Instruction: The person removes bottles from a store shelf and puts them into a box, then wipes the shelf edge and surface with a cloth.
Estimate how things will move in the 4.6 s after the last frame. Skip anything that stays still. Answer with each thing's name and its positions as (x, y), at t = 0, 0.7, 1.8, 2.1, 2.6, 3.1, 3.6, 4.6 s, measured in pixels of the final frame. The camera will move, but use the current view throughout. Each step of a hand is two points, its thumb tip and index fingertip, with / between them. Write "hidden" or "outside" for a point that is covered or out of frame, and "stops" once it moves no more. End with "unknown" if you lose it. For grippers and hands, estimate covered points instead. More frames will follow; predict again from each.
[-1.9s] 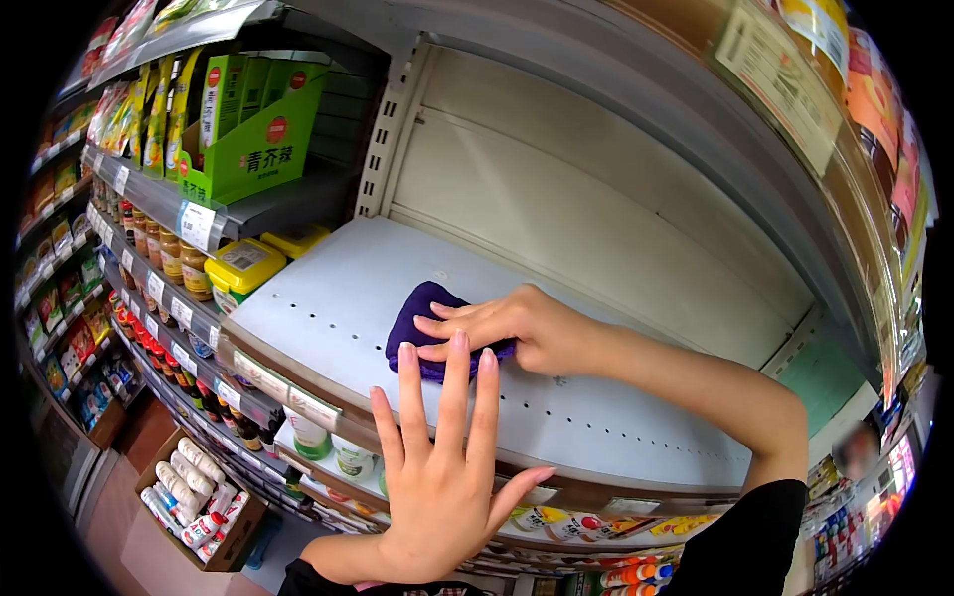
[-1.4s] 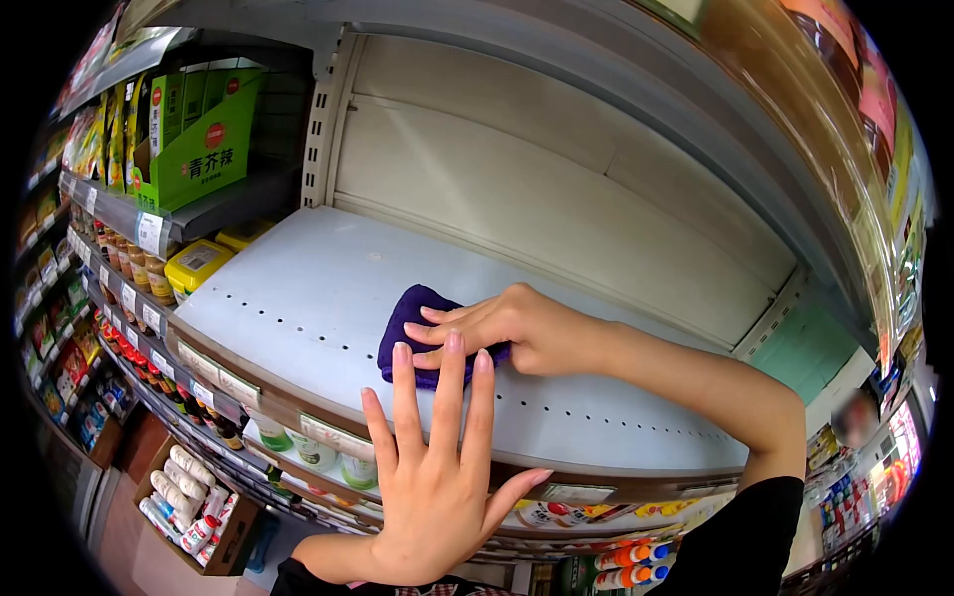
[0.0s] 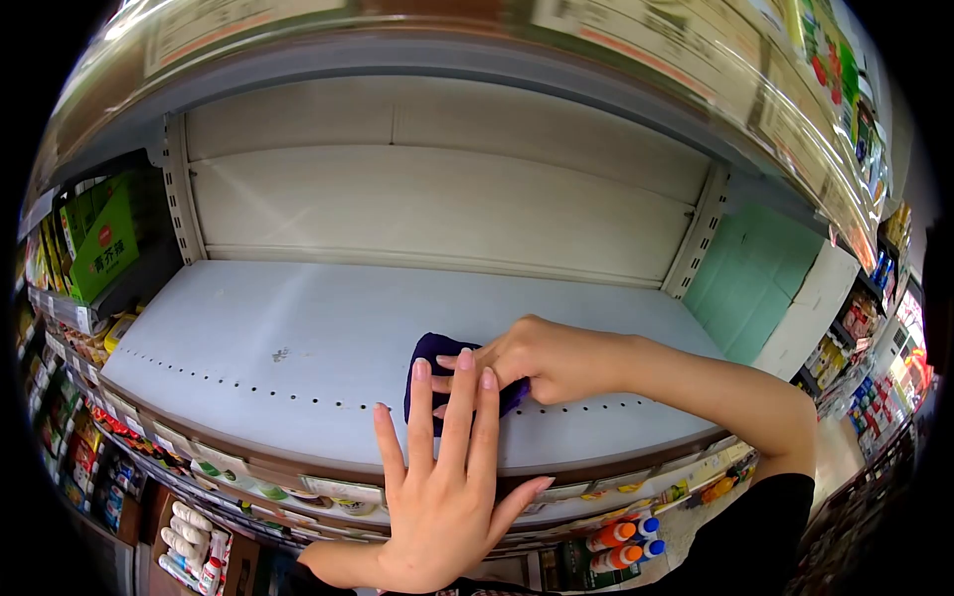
folded purple cloth: (456, 378) (579, 382) (707, 371) (732, 370) (756, 370) (715, 335) (403, 309) (140, 293)
left hand: (536, 481)/(477, 379) (641, 470)/(614, 384) (726, 446)/(723, 381) unknown
right hand: (528, 381)/(464, 396) (629, 387)/(583, 399) (733, 372)/(707, 387) (756, 375)/(730, 385) (778, 378)/(750, 383) (739, 352)/(713, 353) (477, 310)/(395, 325) (164, 277)/(131, 291)

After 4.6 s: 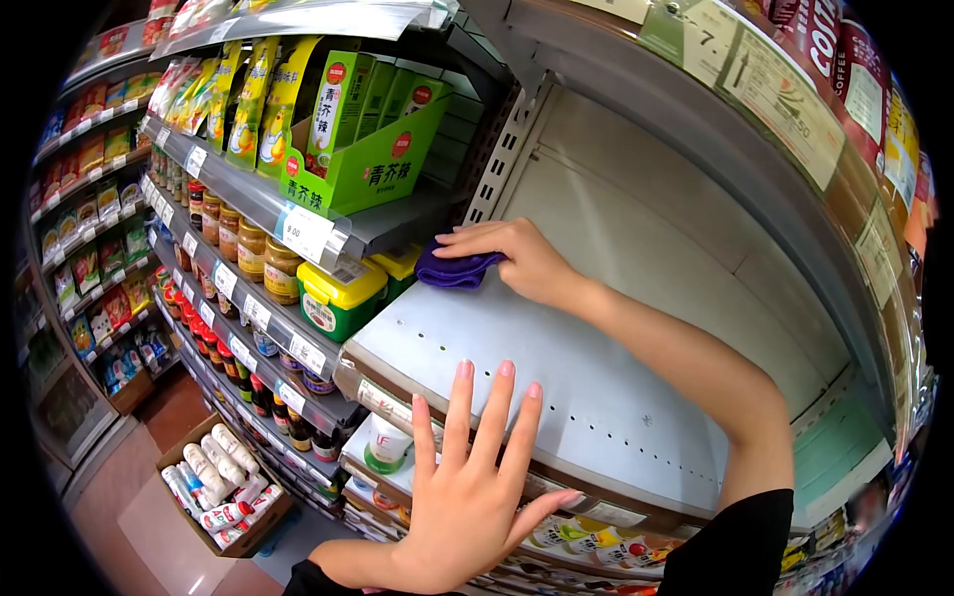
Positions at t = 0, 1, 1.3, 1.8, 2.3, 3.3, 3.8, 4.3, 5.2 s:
folded purple cloth: (456, 262) (554, 319) (600, 347) (672, 388) (725, 420) (780, 460) (794, 470) (808, 477) (812, 448)
left hand: (571, 492)/(533, 395) (633, 494)/(607, 405) (661, 505)/(641, 421) (708, 521)/(704, 447) (753, 529)/(752, 468) (782, 539)/(793, 496) (789, 546)/(801, 505) (793, 549)/(806, 509) (785, 542)/(796, 499)
right hand: (510, 267)/(442, 252) (603, 332)/(545, 322) (639, 357)/(593, 350) (701, 396)/(668, 393) (745, 427)/(723, 426) (791, 464)/(779, 463) (805, 474)/(794, 472) (821, 477)/(807, 478) (822, 450)/(810, 450)

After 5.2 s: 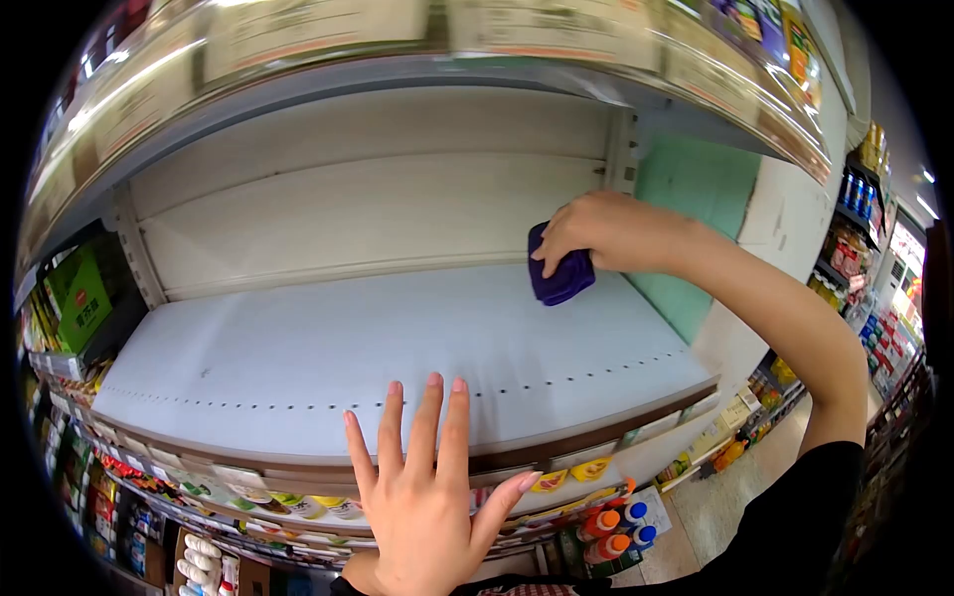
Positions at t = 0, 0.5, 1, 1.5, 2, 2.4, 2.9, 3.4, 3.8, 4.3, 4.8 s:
folded purple cloth: (559, 264) (272, 284) (143, 317) (135, 312) (144, 315) (164, 309) (190, 306) (239, 298) (276, 295) (339, 290) (419, 284)
left hand: (527, 475)/(455, 392) (272, 463)/(214, 388) unknown
right hand: (594, 253)/(556, 269) (320, 261)/(257, 284) (162, 300)/(134, 314) (146, 300)/(128, 306) (160, 301)/(137, 312) (184, 297)/(156, 310) (215, 295)/(182, 306) (270, 285)/(232, 296) (314, 282)/(267, 295) (380, 278)/(329, 290) (464, 271)/(410, 283)

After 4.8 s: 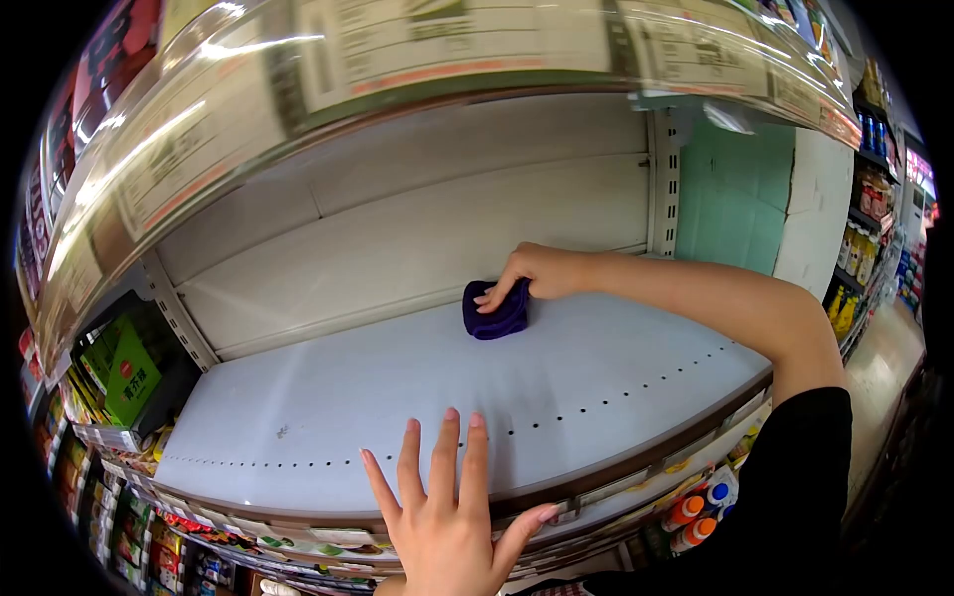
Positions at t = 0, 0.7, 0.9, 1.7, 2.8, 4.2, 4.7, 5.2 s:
folded purple cloth: (495, 308) (614, 280) (642, 269) (689, 289) (611, 265) (582, 295) (617, 350) (506, 293)
left hand: (546, 504)/(477, 428) (652, 474)/(601, 406) (666, 472)/(622, 400) (679, 459)/(629, 398) (669, 457)/(627, 395) (610, 491)/(552, 428) (600, 507)/(539, 437) (514, 544)/(450, 465)
right hand: (537, 288)/(486, 309) (650, 268)/(610, 279) (674, 259)/(637, 269) (715, 280)/(693, 282) (629, 250)/(606, 256) (603, 281)/(580, 285) (659, 348)/(607, 343) (530, 288)/(508, 286)

